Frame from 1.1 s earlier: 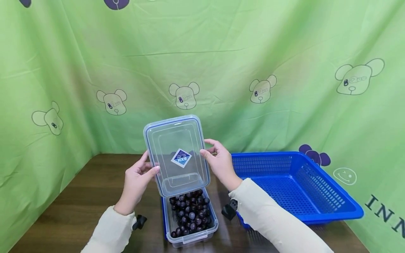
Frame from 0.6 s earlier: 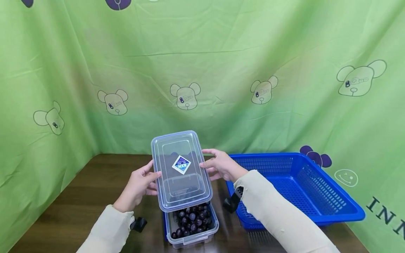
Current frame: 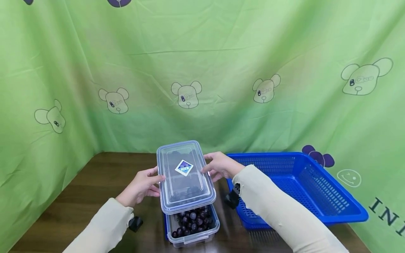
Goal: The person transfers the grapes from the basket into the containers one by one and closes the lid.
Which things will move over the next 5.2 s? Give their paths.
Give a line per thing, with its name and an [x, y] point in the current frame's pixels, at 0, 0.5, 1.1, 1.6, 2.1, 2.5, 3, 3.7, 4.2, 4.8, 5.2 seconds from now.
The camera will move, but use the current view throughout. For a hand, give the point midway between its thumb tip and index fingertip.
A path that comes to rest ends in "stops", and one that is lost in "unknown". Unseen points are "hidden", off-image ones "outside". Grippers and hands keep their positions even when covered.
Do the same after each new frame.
clear plastic lid with diamond sticker: [185, 176] [186, 181] [187, 189] [188, 193] [189, 197] [190, 200] [190, 202] [190, 204] [189, 204] [174, 203] [174, 203]
clear container of grapes with blue latches: [191, 215] [191, 215] [191, 215] [191, 215] [191, 215] [191, 215] [191, 215] [191, 215] [190, 214] [175, 213] [174, 213]
left hand: [174, 173] [175, 178] [176, 185] [178, 191] [180, 194] [182, 200] [183, 203] [183, 204] [179, 201] [166, 198] [166, 198]
right hand: [212, 165] [212, 171] [213, 179] [214, 184] [216, 188] [216, 191] [215, 193] [215, 199] [216, 190] [210, 199] [204, 201]

